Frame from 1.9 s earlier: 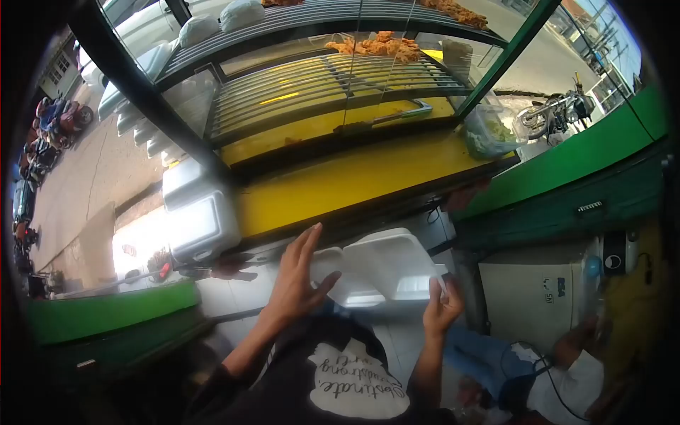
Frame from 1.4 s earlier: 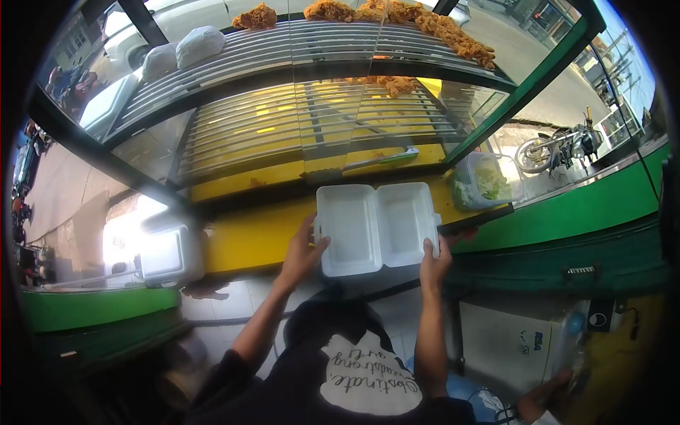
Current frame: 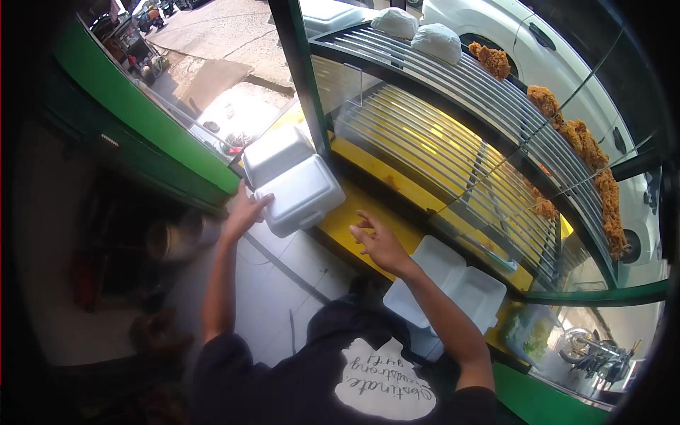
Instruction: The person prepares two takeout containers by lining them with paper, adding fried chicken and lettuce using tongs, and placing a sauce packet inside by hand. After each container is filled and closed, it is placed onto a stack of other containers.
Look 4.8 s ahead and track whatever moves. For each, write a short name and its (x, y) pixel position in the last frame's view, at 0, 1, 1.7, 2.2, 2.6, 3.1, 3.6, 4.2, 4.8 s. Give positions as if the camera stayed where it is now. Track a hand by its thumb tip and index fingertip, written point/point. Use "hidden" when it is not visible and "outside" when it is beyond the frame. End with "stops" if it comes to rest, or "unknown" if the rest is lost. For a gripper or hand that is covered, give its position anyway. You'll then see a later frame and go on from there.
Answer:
white foam clamshell container: (446, 293) (446, 293) (443, 295) (468, 303) (463, 300) (464, 304) (464, 304) (463, 302) (479, 309)
stack of white foam containers: (291, 178) (335, 216) stops
left hand: (272, 195)/(247, 183) (325, 237)/(299, 225) (405, 278)/(407, 258) (438, 344)/(462, 313) (443, 344)/(467, 312) (445, 347)/(463, 312) (449, 345)/(464, 310) (450, 345)/(459, 309) (472, 347)/(473, 309)
right hand: (350, 231)/(355, 217) (378, 229)/(402, 210) (484, 300)/(502, 283) (519, 319)/(525, 311) (585, 266)/(591, 256) (577, 259)/(588, 244) (576, 256)/(588, 242) (586, 251)/(593, 251) (609, 298)/(609, 292)

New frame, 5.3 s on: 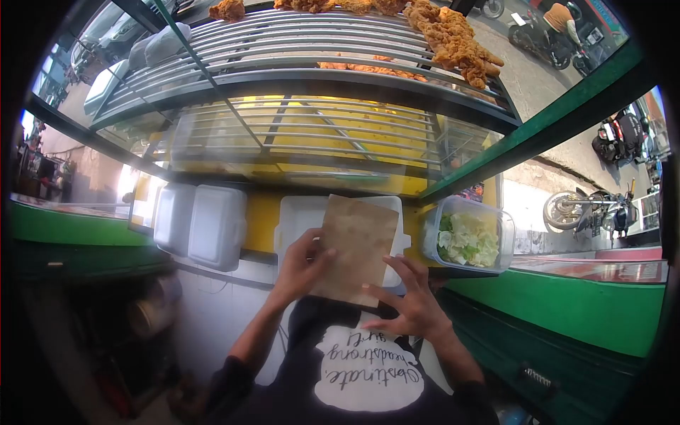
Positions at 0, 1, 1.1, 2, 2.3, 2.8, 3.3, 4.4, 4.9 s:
white foam clamshell container: (335, 240) (333, 246) (333, 246) (269, 246) (257, 251) (242, 248) (235, 246) (244, 238) (252, 235)
brown paper liner: (355, 250) (365, 231) (366, 234) (304, 241) (290, 246) (273, 243) (268, 243) (275, 246) (280, 243)
metal tongs with green grip: (344, 177) (344, 177) (344, 177) (344, 177) (344, 177) (344, 177) (344, 177) (349, 235) (379, 114)
sliding glass door: (361, 90) (361, 90) (361, 90) (361, 90) (372, 83) (255, 94) (196, 107) (149, 108) (149, 108)
left hand: (336, 257)/(332, 237) (352, 264)/(361, 232) (347, 260)/(359, 233) (287, 289)/(283, 283) (273, 295)/(275, 284) (252, 286)/(262, 280) (243, 285)/(247, 282) (245, 280)/(254, 279) (252, 287)/(256, 278)
right hand: (371, 313)/(366, 295) (384, 246)/(381, 227) (387, 248)/(385, 227) (349, 234)/(374, 185) (406, 187)/(464, 148) (298, 187)/(342, 127) (219, 188)/(221, 126) (368, 271)/(388, 258) (391, 139)/(408, 122)

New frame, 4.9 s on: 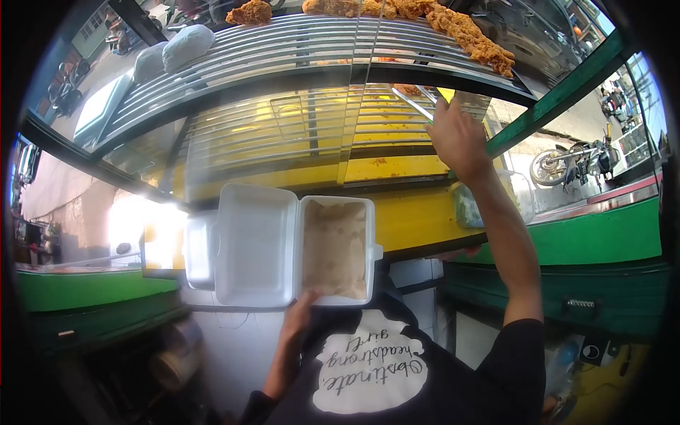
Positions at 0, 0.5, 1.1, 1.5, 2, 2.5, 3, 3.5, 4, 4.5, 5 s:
white foam clamshell container: (299, 249) (292, 254) (298, 244) (296, 247) (304, 245) (301, 249) (288, 259) (287, 264) (281, 266) (282, 261) (295, 255)
brown paper liner: (335, 249) (328, 253) (335, 244) (334, 246) (342, 246) (336, 258) (324, 262) (321, 267) (316, 270) (318, 263) (333, 259)
metal tongs with green grip: (421, 105) (408, 89) (403, 94) (415, 96) (449, 214) (416, 227) (375, 168) (358, 170) (303, 180) stops
fried chicken piece: hidden hidden hidden hidden (382, 183) (333, 226) (318, 234) (315, 239) (310, 242) (314, 233) (330, 230)
sliding glass door: (260, 90) (260, 90) (260, 90) (260, 90) (260, 90) (260, 90) (260, 90) (260, 90) (238, 87) (312, 67) (393, 65)
left hand: (314, 302)/(318, 291) (311, 306)/(315, 296) (313, 288)/(322, 288) (316, 295)/(318, 289) (317, 288)/(327, 288) (317, 297)/(320, 295) (307, 305)/(310, 304) (305, 308)/(310, 308) (303, 314)/(304, 311) (307, 306)/(307, 306) (307, 308)/(317, 297)
right hand: (436, 125)/(445, 109) (420, 85)/(415, 74) (414, 96)/(419, 87) (424, 104)/(428, 96) (490, 249)/(492, 215) (459, 253)/(454, 226) (389, 173)/(395, 155) (384, 165)/(385, 135) (301, 179)/(290, 169) (331, 139)/(339, 144) (433, 137)/(441, 143)

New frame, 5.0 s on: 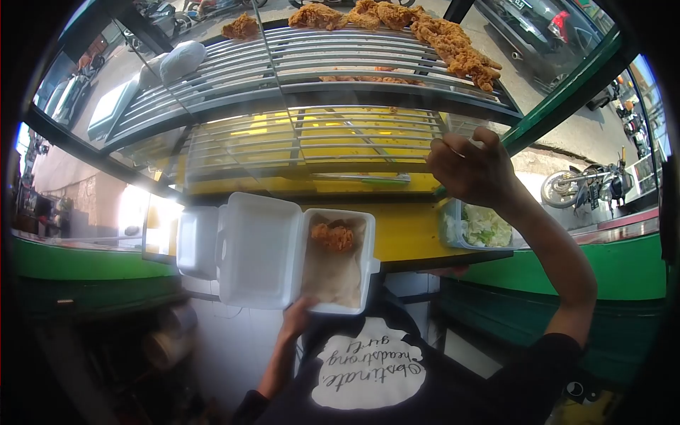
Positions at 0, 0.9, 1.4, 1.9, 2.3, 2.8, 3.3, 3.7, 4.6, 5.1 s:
white foam clamshell container: (299, 256) (303, 263) (303, 270) (305, 267) (306, 262) (288, 270) (277, 285) (280, 274) (302, 264) (328, 257)
brown paper liner: (334, 263) (336, 270) (337, 274) (337, 271) (329, 268) (317, 273) (304, 284) (310, 277) (329, 270) (356, 267)
metal tongs with green grip: (359, 177) (359, 177) (359, 177) (359, 177) (359, 177) (359, 177) (359, 177) (359, 177) (395, 187) (501, 266)
fried chicken piece: (334, 236) (335, 244) (332, 249) (332, 245) (335, 241) (318, 247) (300, 259) (307, 251) (331, 246) (362, 245)
dark sauce packet: hidden hidden (418, 159) (421, 246) (341, 285) (336, 286) (328, 290) (333, 286) (350, 284) (372, 286)
sliding glass door: (398, 90) (301, 121) (301, 121) (301, 121) (301, 121) (346, 114) (298, 114) (281, 105) (273, 118) (273, 118)
left hand: (305, 308)/(315, 298) (318, 305)/(318, 307) (318, 312)/(320, 314) (323, 310)/(326, 308) (316, 313)/(322, 305) (306, 313)/(311, 308) (302, 327)/(307, 317) (305, 315)/(308, 313) (316, 312)/(320, 309) (337, 301)/(338, 301)
right hand: (435, 160)/(442, 166) (462, 159)/(459, 152) (418, 170)/(417, 146) (430, 228)/(429, 220) (342, 276)/(342, 261) (422, 190)/(456, 154) (365, 202)/(394, 150) (338, 201)/(327, 160) (398, 202)/(407, 185) (520, 299)/(524, 275)

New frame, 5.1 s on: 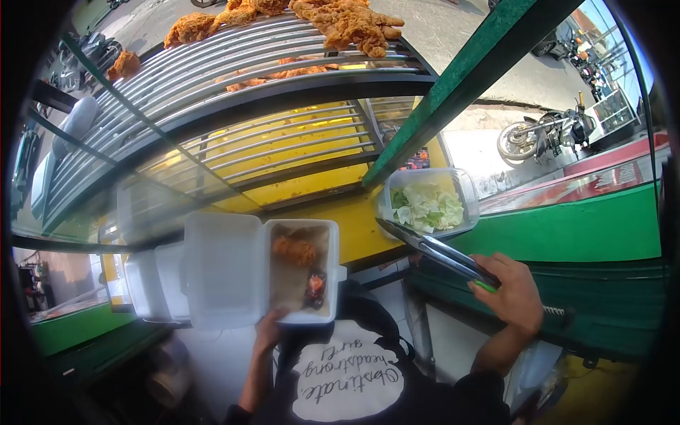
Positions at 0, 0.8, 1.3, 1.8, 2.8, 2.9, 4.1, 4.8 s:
white foam clamshell container: (263, 270) (288, 270) (287, 264) (291, 263) (251, 268) (251, 268) (249, 267) (229, 297)
brown paper liner: (294, 274) (317, 273) (316, 267) (320, 269) (288, 230) (288, 229) (284, 227) (255, 247)
metal tongs with green grip: (441, 254) (444, 203) (454, 204) (461, 219) (342, 285) (380, 265) (331, 269) (266, 193)
fried chicken piece: (295, 250) (316, 248) (316, 242) (317, 240) (277, 244) (276, 245) (270, 243) (246, 263)
dark sauce packet: (316, 290) (338, 283) (339, 279) (341, 275) (304, 286) (303, 280) (301, 280) (281, 298)
portion of lettuce: hidden (411, 209) (413, 207) (403, 215) (265, 285) (281, 279) (279, 279) (262, 300)
left hand: (284, 313)/(284, 312) (310, 310)/(313, 310) (310, 306)/(311, 306) (316, 306)/(317, 301) (277, 311)/(282, 307) (277, 315)/(280, 309) (276, 314)/(276, 311) (265, 336)/(261, 332)
right hand: (473, 288)/(473, 259) (476, 217)/(477, 202) (484, 222)/(485, 206) (497, 248)/(493, 226) (384, 308)/(385, 286) (415, 295)/(419, 271) (370, 301)/(368, 273) (282, 206)/(286, 184)

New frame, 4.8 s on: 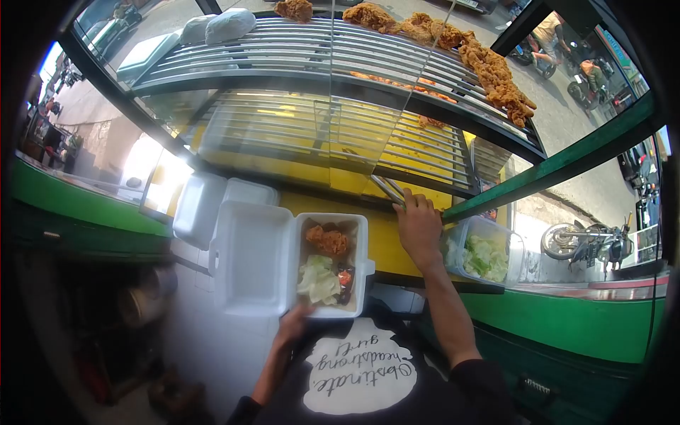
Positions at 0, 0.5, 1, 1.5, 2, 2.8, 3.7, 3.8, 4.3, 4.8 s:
white foam clamshell container: (294, 262) (290, 260) (301, 247) (321, 248) (337, 248) (331, 254) (365, 256) (366, 257) (369, 267) (290, 306)
brown paper liner: (344, 231) (333, 225) (345, 255) (379, 234) (394, 236) (376, 231) hidden hidden hidden hidden
fried chicken piece: (327, 240) (319, 238) (334, 231) (358, 235) (376, 236) (361, 240) hidden hidden hidden hidden
dark sauce packet: (344, 285) (339, 279) (350, 276) (366, 282) (379, 284) (373, 275) hidden hidden hidden hidden
portion of lettuce: (319, 279) (316, 277) (322, 269) (338, 272) (353, 272) (352, 272) hidden hidden hidden hidden
sliding glass door: (297, 96) (297, 96) (358, 79) (459, 106) (453, 105) (416, 113) stops
left hand: (309, 312)/(309, 308) (303, 312)/(306, 307) (311, 301)/(314, 298) (326, 299)/(330, 298) (334, 299)/(336, 296) (306, 296)/(302, 285) (358, 266)/(334, 234) (359, 267)/(334, 235) (349, 273)/(331, 247) (258, 326)/(252, 309)
right hand: (396, 206)/(407, 190) (402, 202)/(407, 185) (365, 142)/(362, 115) (447, 161)/(454, 147) (502, 187)/(514, 173) (401, 258)/(398, 252) (397, 259)/(395, 255) (398, 259)/(396, 256) (392, 260)/(403, 238) (315, 290)/(318, 267)

